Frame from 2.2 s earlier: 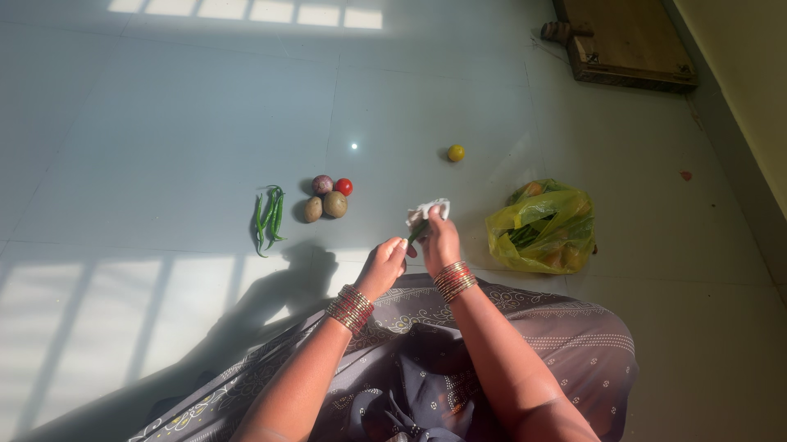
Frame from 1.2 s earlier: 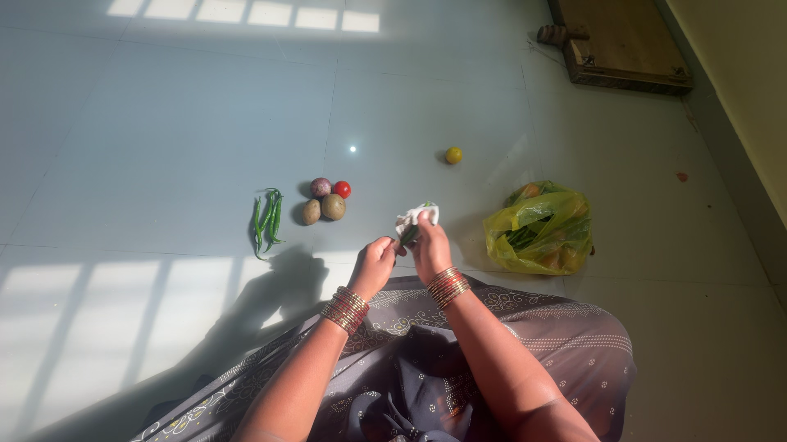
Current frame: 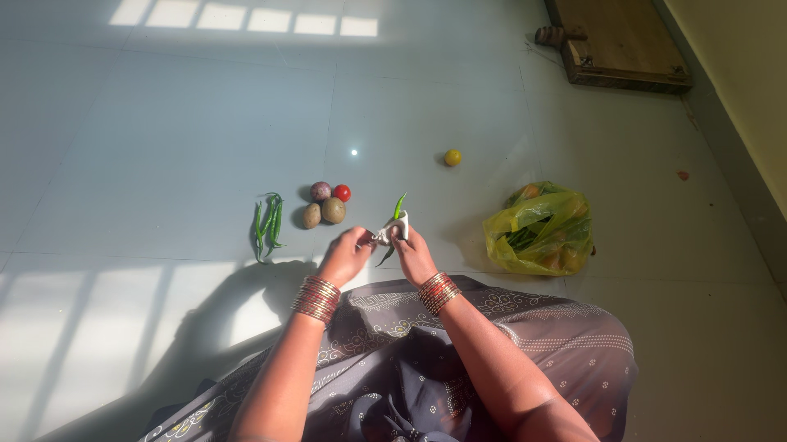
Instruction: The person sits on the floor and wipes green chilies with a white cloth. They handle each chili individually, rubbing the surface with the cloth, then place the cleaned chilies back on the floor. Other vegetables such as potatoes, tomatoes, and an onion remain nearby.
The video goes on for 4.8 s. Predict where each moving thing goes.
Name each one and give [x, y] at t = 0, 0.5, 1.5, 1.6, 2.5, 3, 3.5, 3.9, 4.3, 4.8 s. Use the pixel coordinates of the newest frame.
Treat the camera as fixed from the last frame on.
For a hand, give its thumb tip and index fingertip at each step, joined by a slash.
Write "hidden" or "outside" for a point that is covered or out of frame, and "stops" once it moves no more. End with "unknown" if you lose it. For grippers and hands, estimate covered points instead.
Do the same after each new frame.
green chili: [395, 226] [368, 246] [396, 232] [397, 233] [400, 218] [414, 237] [412, 237] [408, 232] [415, 233] [406, 224]
white cloth: [393, 230] [371, 248] [422, 217] [419, 218] [401, 226] [416, 220] [417, 221] [411, 223] [422, 220] [405, 226]
left hand: [374, 243]/[371, 238] [358, 221]/[358, 224] [388, 254]/[387, 259] [391, 255]/[388, 261] [382, 243]/[383, 245] [393, 260]/[399, 259] [398, 253]/[399, 258] [393, 250]/[396, 248] [403, 249]/[409, 263] [394, 244]/[400, 261]
right hand: [394, 234]/[390, 234] [366, 250]/[368, 256] [421, 219]/[416, 220] [419, 215]/[411, 222] [401, 224]/[387, 227] [424, 210]/[406, 222] [425, 213]/[411, 224] [415, 217]/[401, 225] [428, 210]/[414, 216] [407, 223]/[391, 233]

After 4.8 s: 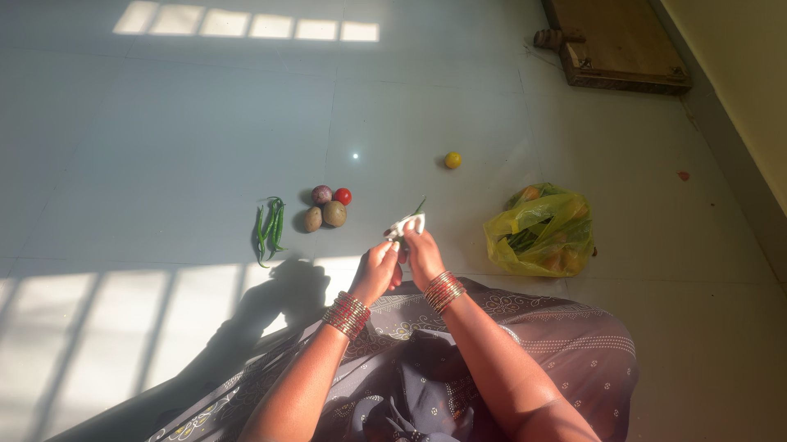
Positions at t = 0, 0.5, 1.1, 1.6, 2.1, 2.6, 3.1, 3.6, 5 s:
white cloth: [407, 226] [402, 228] [410, 225] [427, 220] [414, 220] [403, 224] [416, 221] stops
right hand: [409, 224]/[393, 233] [404, 227]/[391, 236] [412, 223]/[400, 229] [434, 212]/[421, 219] [415, 219]/[401, 227] [404, 223]/[391, 231] [422, 217]/[404, 223] [432, 214]/[414, 215] [427, 216]/[412, 222]

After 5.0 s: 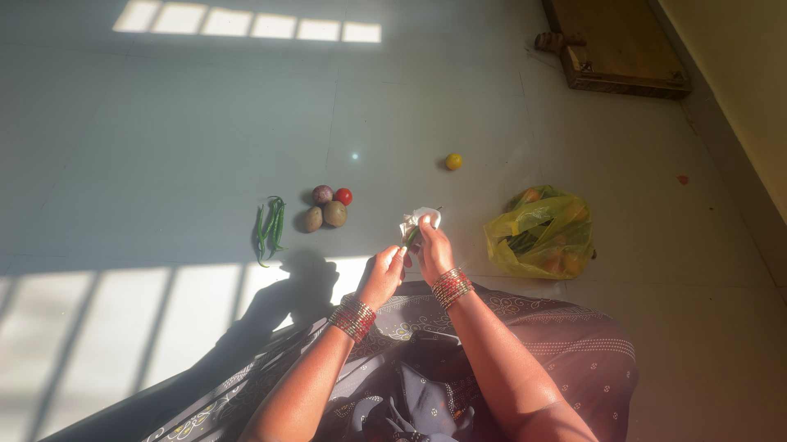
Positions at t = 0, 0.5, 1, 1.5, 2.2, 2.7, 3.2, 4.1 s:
white cloth: [419, 221] [402, 224] [406, 224] [421, 220] [421, 219] [413, 221] [402, 224] [413, 223]
left hand: [404, 249]/[408, 265] [393, 248]/[401, 256] [393, 249]/[402, 257] [402, 248]/[408, 261] [401, 250]/[406, 259] [398, 249]/[403, 263] [389, 245]/[394, 256] [396, 255]/[404, 266]
right hand: [426, 216]/[411, 222] [404, 225]/[395, 237] [410, 225]/[397, 233] [426, 215]/[414, 223] [425, 217]/[412, 225] [416, 219]/[402, 230] [407, 226]/[392, 231] [417, 219]/[405, 231]

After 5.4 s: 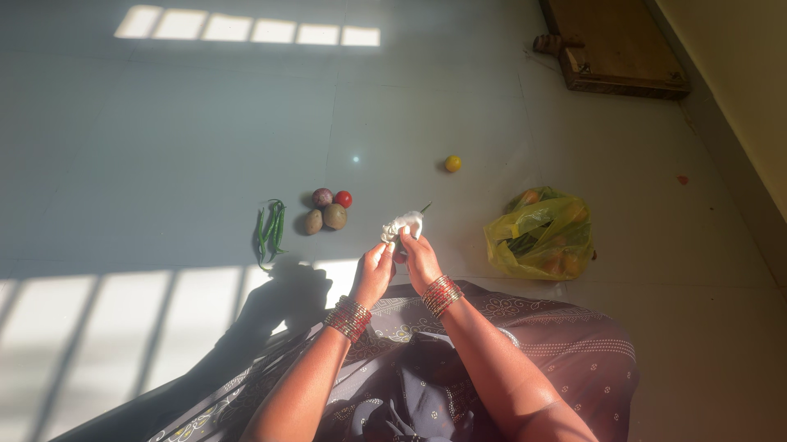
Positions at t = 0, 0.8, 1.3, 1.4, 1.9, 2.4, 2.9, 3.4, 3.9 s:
white cloth: [403, 226] [401, 224] [391, 232] [391, 230] [396, 230] [396, 232] [402, 232] [398, 228] [426, 218]
left hand: [391, 244]/[399, 259] [389, 243]/[399, 255] [380, 235]/[388, 254] [378, 236]/[387, 255] [379, 238]/[383, 258] [392, 249]/[389, 255] [395, 255]/[393, 257] [387, 244]/[395, 259] [403, 251]/[408, 267]
right hand: [406, 230]/[395, 237] [401, 231]/[391, 233] [387, 247]/[384, 248] [387, 246]/[382, 247] [403, 241]/[395, 230] [398, 245]/[390, 236] [400, 246]/[393, 233] [391, 242]/[387, 232] [423, 232]/[420, 217]

